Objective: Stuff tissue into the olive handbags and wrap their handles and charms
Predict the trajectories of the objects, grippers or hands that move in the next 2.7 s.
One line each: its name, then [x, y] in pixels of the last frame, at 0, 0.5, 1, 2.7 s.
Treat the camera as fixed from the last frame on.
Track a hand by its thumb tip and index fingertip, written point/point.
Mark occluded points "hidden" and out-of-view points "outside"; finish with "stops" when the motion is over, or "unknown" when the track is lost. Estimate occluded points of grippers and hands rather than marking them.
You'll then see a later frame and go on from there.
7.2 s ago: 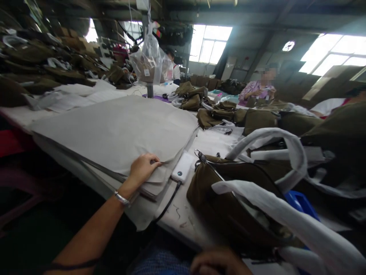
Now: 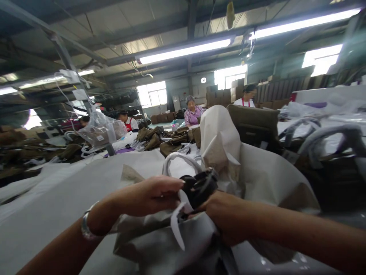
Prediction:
olive handbag with wrapped handles: [186, 183] [183, 187] [185, 184] [144, 219]
sheet of tissue paper: [223, 183] [222, 190] [201, 193] [185, 178]
black coiled strap: [200, 187] [205, 207] hidden hidden
left hand: [183, 206]/[187, 211] [194, 225]/[202, 229] [174, 186]/[175, 183] [163, 194]/[169, 176]
right hand: [213, 237]/[185, 215] [243, 217]/[220, 212] [201, 196]/[201, 196] [176, 213]/[157, 199]

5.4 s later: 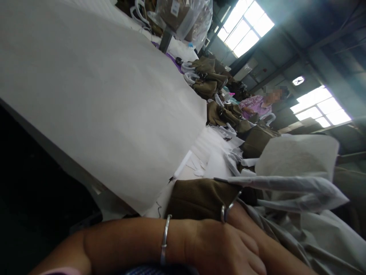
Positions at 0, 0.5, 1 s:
olive handbag with wrapped handles: [203, 202] [207, 205] [211, 195]
sheet of tissue paper: hidden [295, 211] [318, 234]

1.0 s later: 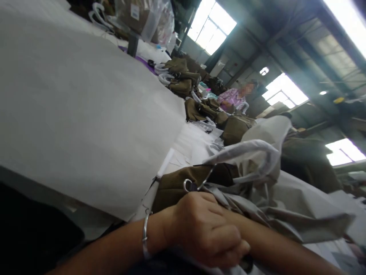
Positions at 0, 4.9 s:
olive handbag with wrapped handles: [186, 186] [247, 227]
left hand: [246, 244]/[220, 245] [235, 249]/[229, 239]
right hand: [205, 219]/[195, 225] outside

